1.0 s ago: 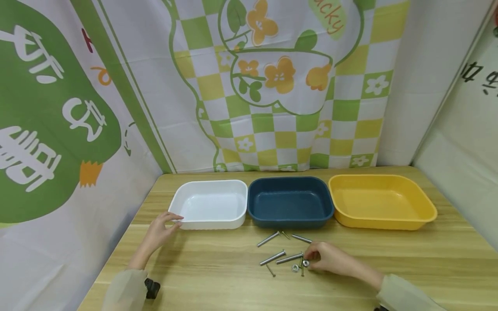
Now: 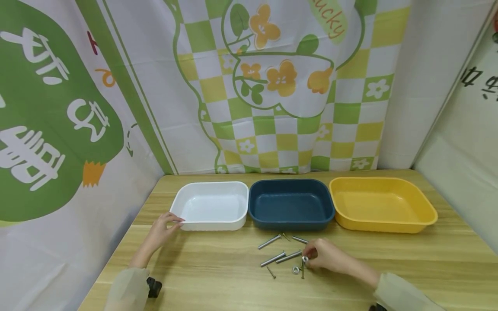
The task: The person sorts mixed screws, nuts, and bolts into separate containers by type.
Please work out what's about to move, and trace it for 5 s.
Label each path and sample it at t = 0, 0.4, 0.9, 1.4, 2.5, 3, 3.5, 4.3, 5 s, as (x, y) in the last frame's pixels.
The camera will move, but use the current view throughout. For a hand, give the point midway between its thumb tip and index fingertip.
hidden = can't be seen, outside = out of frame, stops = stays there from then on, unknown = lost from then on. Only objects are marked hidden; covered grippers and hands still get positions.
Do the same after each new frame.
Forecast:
silver hex nut: (305, 259) (297, 248) (285, 239) (273, 231) (241, 216) (235, 214) (233, 213) stops
right hand: (307, 258) (300, 247) (288, 238) (274, 232) (245, 215) (238, 211) (237, 213) (243, 216) (256, 224)

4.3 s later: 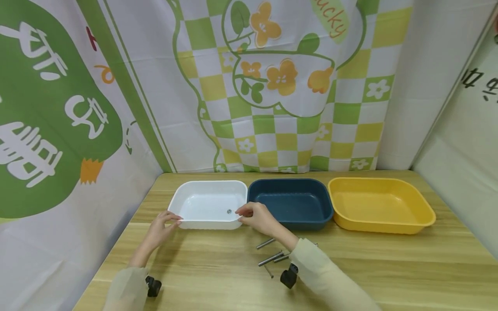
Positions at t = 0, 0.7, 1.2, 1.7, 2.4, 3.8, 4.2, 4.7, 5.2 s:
silver hex nut: (294, 270) (294, 270) (294, 270) (294, 270) (294, 270) (293, 269) (293, 269) (289, 269) (283, 267)
right hand: (241, 215) (255, 223) (267, 231) (280, 239) (290, 258) (294, 270) (294, 269) (290, 268) (284, 265)

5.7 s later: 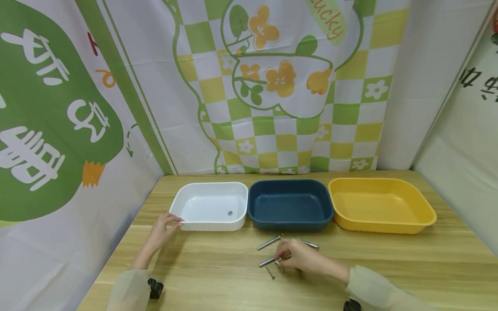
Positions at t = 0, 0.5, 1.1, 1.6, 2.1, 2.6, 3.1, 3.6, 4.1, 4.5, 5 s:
silver hex nut: (278, 261) (269, 254) (260, 246) (255, 237) (248, 228) (242, 220) (239, 214) (237, 212) hidden hidden hidden
left hand: (187, 221) (187, 222) (187, 222) (187, 222) (187, 222) (187, 222) (187, 222) (187, 222) (188, 221) (195, 214) (212, 210)
right hand: (279, 261) (271, 254) (262, 244) (256, 236) (250, 227) (244, 219) (242, 213) (240, 212) (243, 214) (250, 219) (262, 225)

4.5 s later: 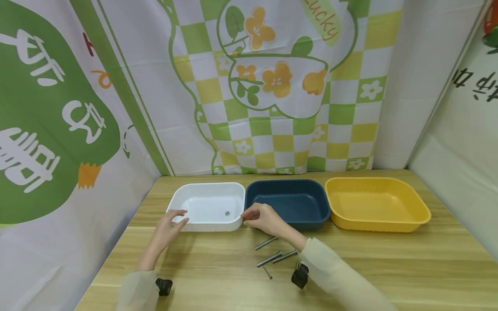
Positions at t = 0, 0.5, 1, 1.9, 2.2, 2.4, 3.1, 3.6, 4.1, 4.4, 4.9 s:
left hand: (192, 215) (209, 211) (227, 210) (253, 216) (258, 219) (260, 220) stops
right hand: (247, 219) (259, 225) (276, 232) (303, 240) (307, 242) (309, 242) (310, 243) (310, 243) (310, 243) stops

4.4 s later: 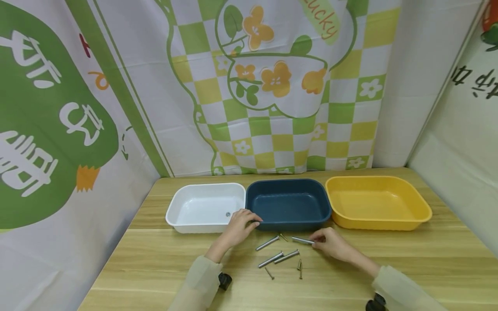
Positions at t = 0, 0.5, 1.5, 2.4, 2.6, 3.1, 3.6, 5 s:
long silver bolt: (305, 241) (306, 239) (304, 227) (304, 214) (304, 211) (301, 207) (308, 217) (308, 217)
right hand: (312, 242) (314, 240) (313, 228) (313, 215) (312, 212) (309, 208) (306, 203) (301, 221)

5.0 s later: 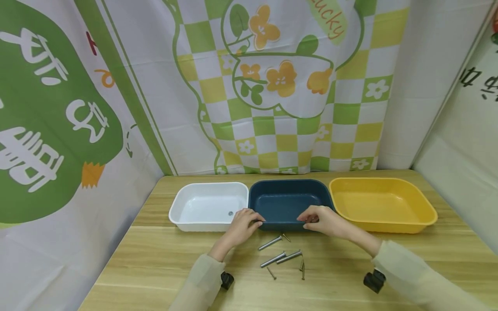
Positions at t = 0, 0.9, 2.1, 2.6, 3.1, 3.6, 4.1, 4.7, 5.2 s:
long silver bolt: (289, 257) (289, 257) (289, 257) (289, 257) (289, 257) (290, 257) (289, 256) (291, 250) (295, 245)
right hand: (304, 222) (300, 239) (298, 250) (299, 252) (298, 253) (299, 254) (298, 253) (301, 248) (305, 243)

